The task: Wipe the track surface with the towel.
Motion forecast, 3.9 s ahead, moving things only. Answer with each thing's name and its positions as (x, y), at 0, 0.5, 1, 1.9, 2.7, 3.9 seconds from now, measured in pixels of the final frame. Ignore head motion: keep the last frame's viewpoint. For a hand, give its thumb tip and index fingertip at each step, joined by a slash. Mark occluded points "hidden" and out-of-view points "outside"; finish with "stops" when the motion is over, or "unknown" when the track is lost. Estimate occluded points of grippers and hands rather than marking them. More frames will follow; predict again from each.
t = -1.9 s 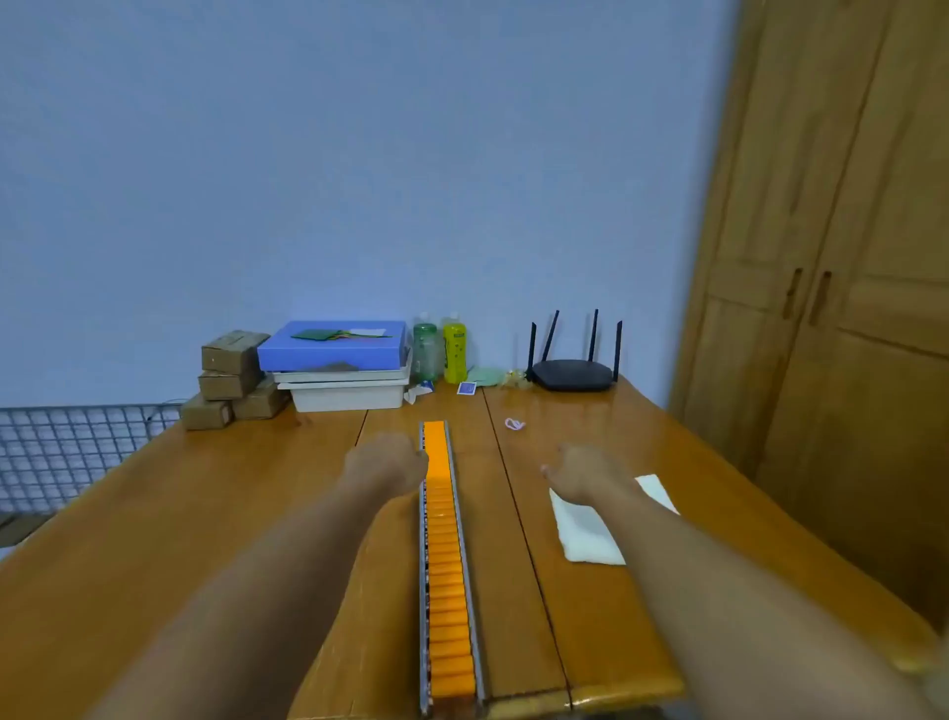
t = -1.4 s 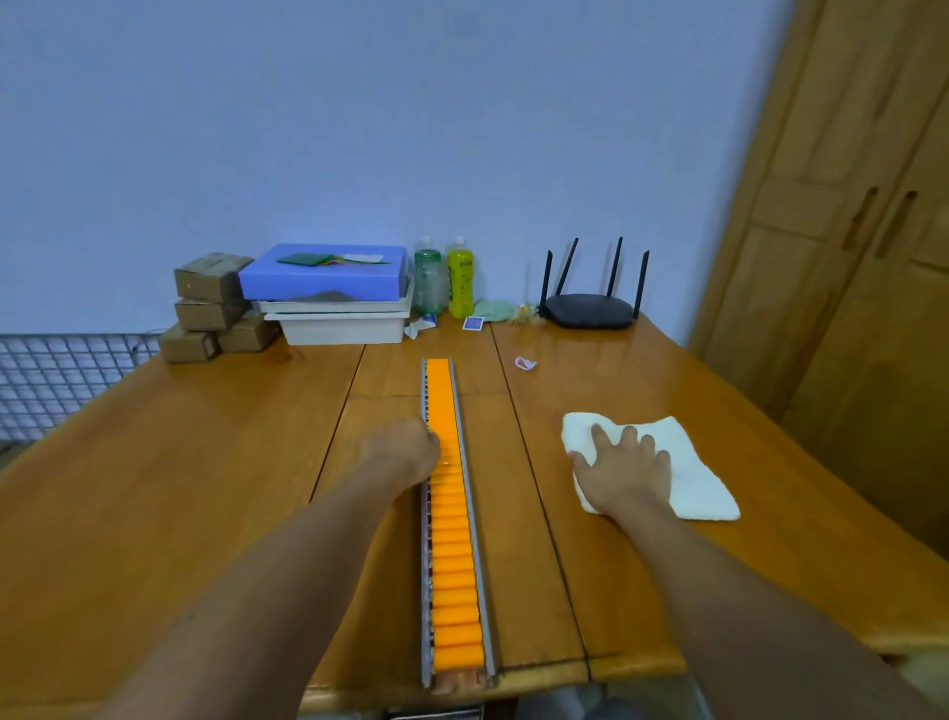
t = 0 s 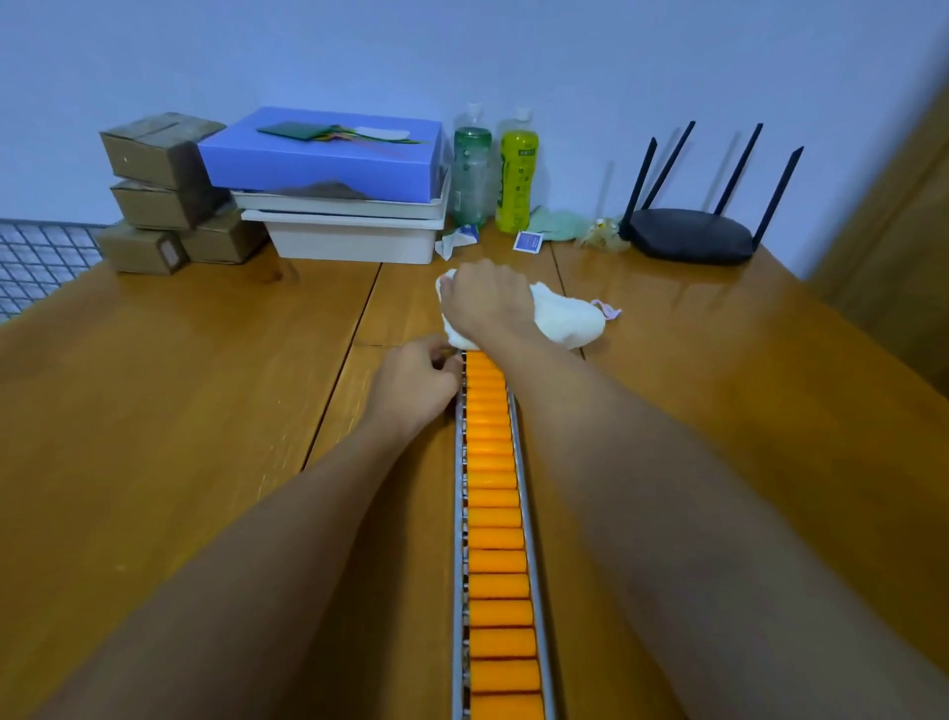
white towel: (534, 313) (564, 324) (579, 312) (618, 381) (568, 440) (642, 603)
left hand: (452, 355)/(460, 345) (457, 353)/(460, 338) (457, 357)/(457, 340) (456, 355)/(458, 340) (449, 361)/(460, 342) (462, 481)/(465, 452)
right hand: (451, 271)/(465, 285) (499, 292)/(508, 292) (504, 265)/(513, 266) (531, 350)/(532, 353) (471, 382)/(476, 378) (504, 504)/(504, 482)

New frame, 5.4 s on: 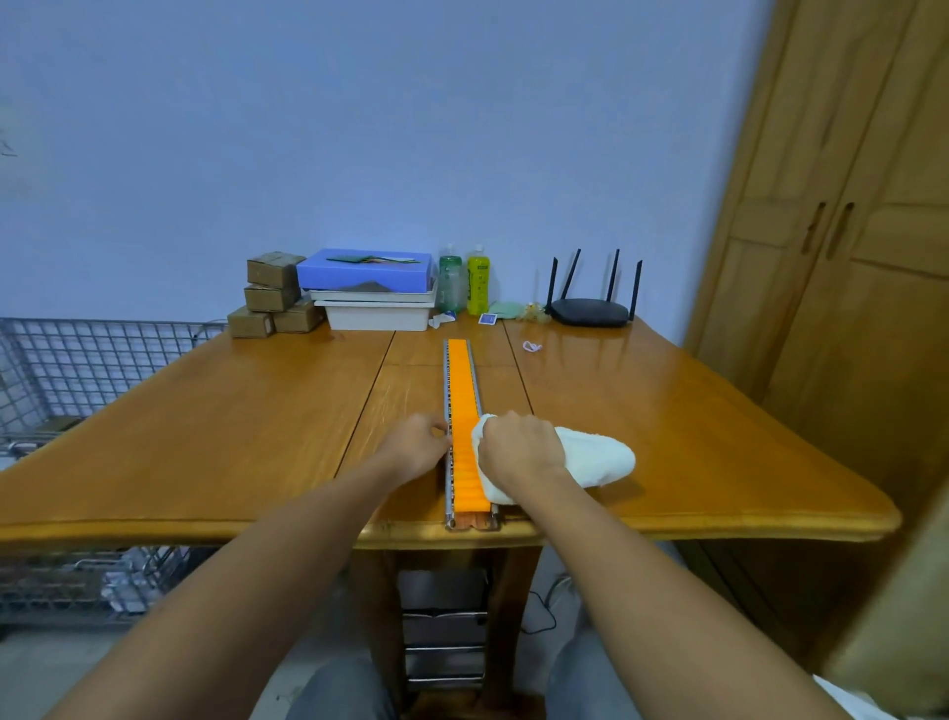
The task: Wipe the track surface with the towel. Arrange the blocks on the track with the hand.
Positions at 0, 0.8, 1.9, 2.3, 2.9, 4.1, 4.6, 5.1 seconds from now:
white towel: (558, 459) (535, 482) (626, 376) (570, 422) stops
left hand: (451, 433)/(449, 423) (443, 469)/(452, 458) (452, 443)/(451, 441) (440, 418)/(443, 430) (441, 399)/(443, 404) (446, 359)/(449, 350) stops
right hand: (493, 439)/(495, 441) (459, 462)/(462, 458) (558, 332)/(568, 339) (508, 426)/(529, 401) (509, 380)/(523, 378) (445, 335)/(456, 330) (447, 336)/(458, 337) (457, 343)/(461, 346)

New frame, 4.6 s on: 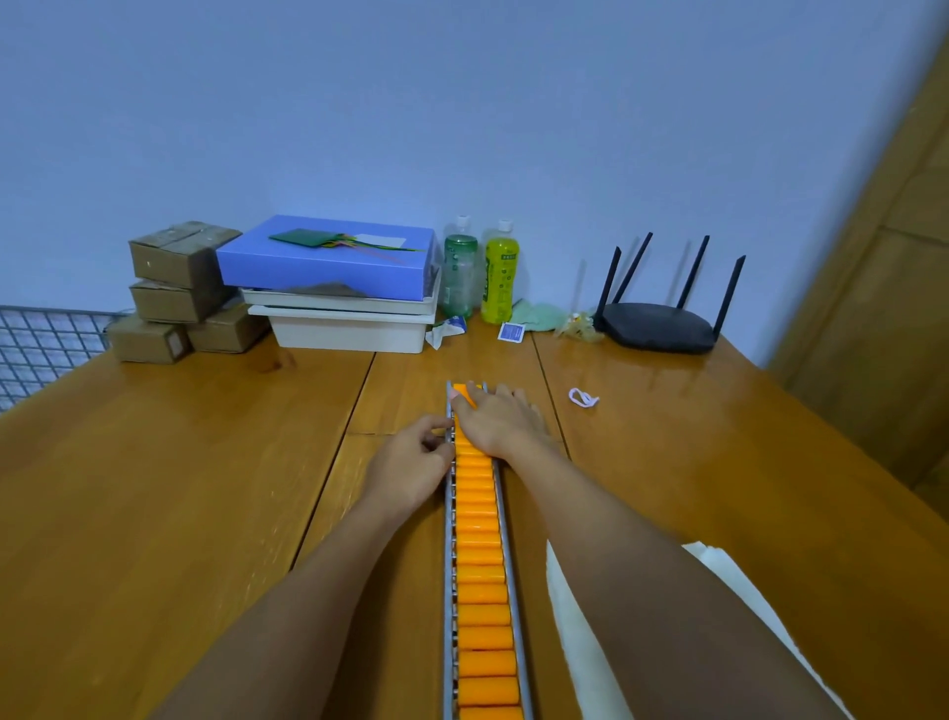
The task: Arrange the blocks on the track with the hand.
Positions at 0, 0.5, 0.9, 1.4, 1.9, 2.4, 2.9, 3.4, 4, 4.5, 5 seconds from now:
left hand: (449, 439)/(455, 419) (450, 438)/(455, 419) (449, 446)/(449, 427) (449, 466)/(448, 461) (452, 508)/(443, 517) (449, 553)/(438, 580) (450, 615)/(442, 618) (449, 708)/outside outside outside outside
right hand: (455, 391)/(471, 381) (470, 407)/(475, 400) (475, 436)/(482, 429) (474, 463)/(490, 456) (482, 504)/(497, 490) (492, 551)/(508, 548) (507, 610)/(514, 583) (528, 712)/(530, 688) outside outside outside

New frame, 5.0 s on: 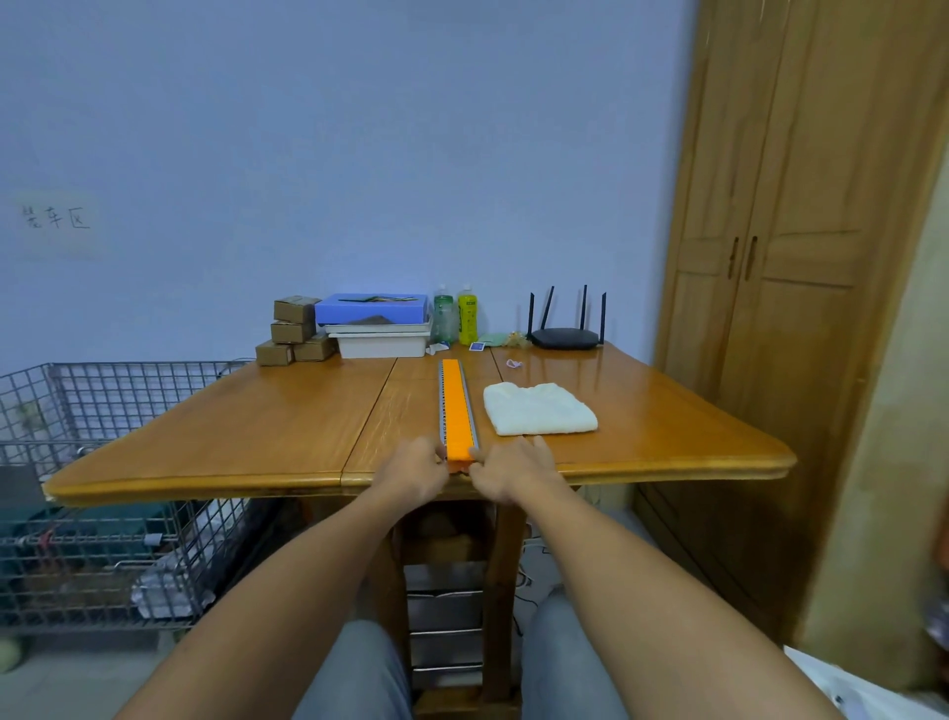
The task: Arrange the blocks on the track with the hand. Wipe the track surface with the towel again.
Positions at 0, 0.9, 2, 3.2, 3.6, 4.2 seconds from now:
white towel: (538, 408) (538, 408) (539, 405) (472, 366) (489, 367) (473, 375)
left hand: (445, 461)/(447, 455) (436, 431)/(440, 434) (436, 382)/(438, 385) (435, 373)/(442, 378) (437, 371)/(441, 372) (436, 375)/(438, 386)
right hand: (473, 457)/(480, 455) (503, 414)/(516, 409) (500, 383)/(506, 390) (444, 355)/(447, 354) (462, 356)/(466, 355) (446, 364)/(449, 365)

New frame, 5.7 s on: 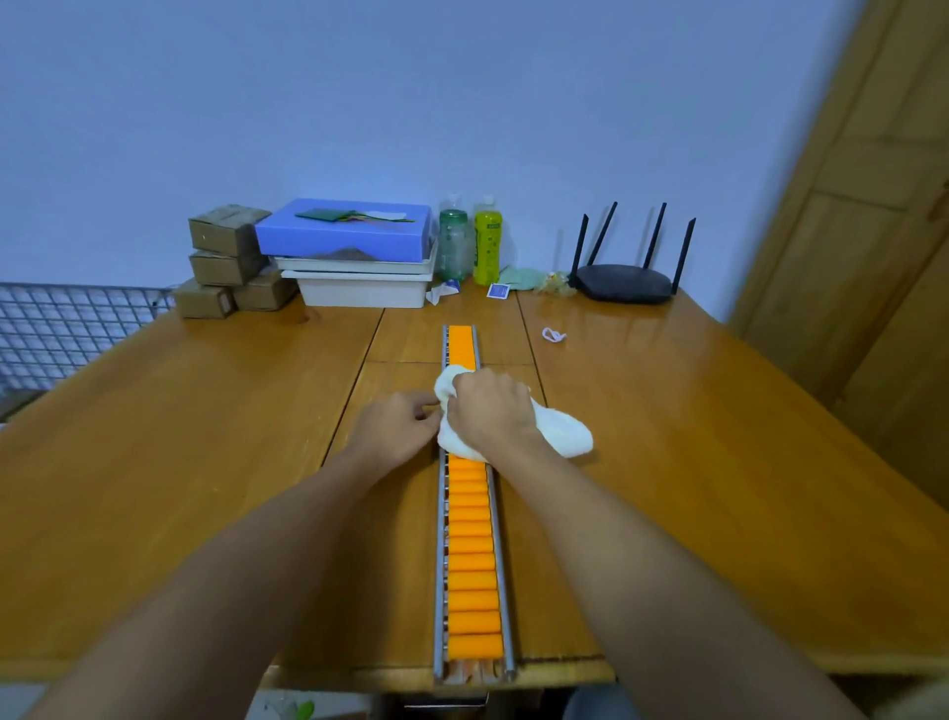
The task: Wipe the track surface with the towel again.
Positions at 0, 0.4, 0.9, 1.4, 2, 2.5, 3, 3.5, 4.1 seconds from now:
white towel: (512, 420) (546, 427) (531, 439) (554, 492) (576, 518) (551, 612) (618, 627) (641, 636) (635, 492)
left hand: (443, 407)/(446, 399) (444, 409)/(441, 398) (442, 459)/(440, 470) (443, 472)/(445, 487) (436, 506)/(437, 535) (421, 556)/(422, 606) (438, 550)/(438, 574) (434, 564)/(435, 583) (428, 466)/(432, 480)
right hand: (456, 393)/(464, 388) (492, 400)/(492, 397) (465, 406)/(472, 399) (488, 458)/(493, 455) (498, 471)/(502, 460) (463, 565)/(471, 553) (529, 573)/(536, 557) (550, 580)/(555, 572) (554, 435)/(560, 427)

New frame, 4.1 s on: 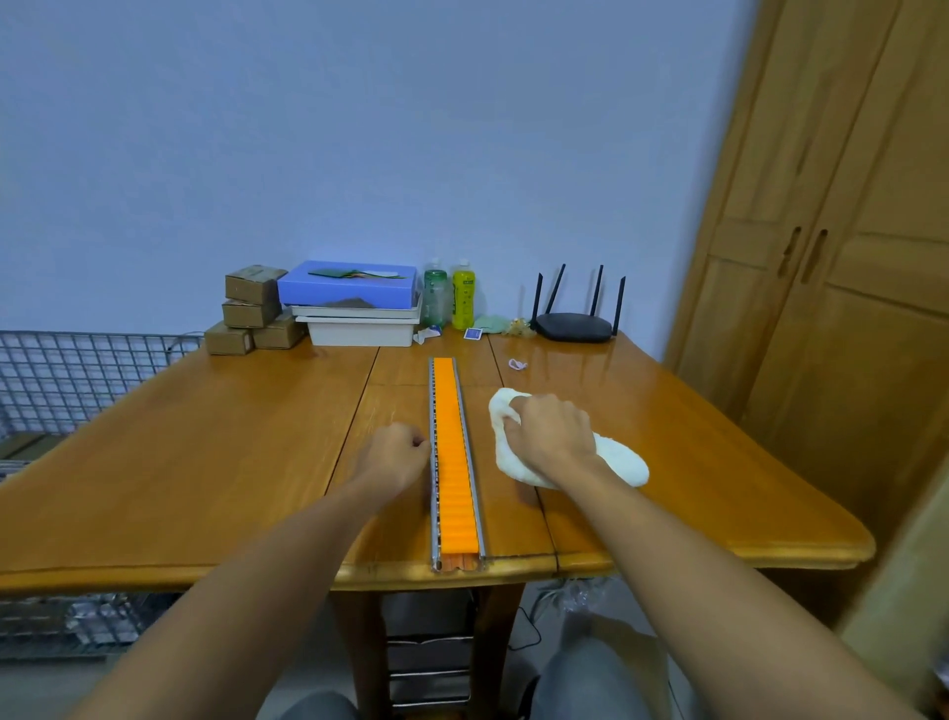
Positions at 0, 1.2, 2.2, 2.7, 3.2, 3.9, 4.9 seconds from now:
white towel: (565, 445) (495, 374) (492, 388) (497, 398) (504, 416) (518, 450) (543, 523)
left hand: (424, 440)/(427, 452) (433, 374)/(434, 367) (430, 376)/(432, 369) (430, 382)/(432, 378) (430, 404)/(431, 398) (430, 438)/(430, 428) (432, 498)/(429, 485)
right hand: (510, 408)/(516, 407) (468, 350)/(471, 350) (461, 368)/(461, 374) (461, 377)/(462, 375) (465, 393)/(466, 393) (472, 425)/(471, 424) (488, 492)/(489, 484)

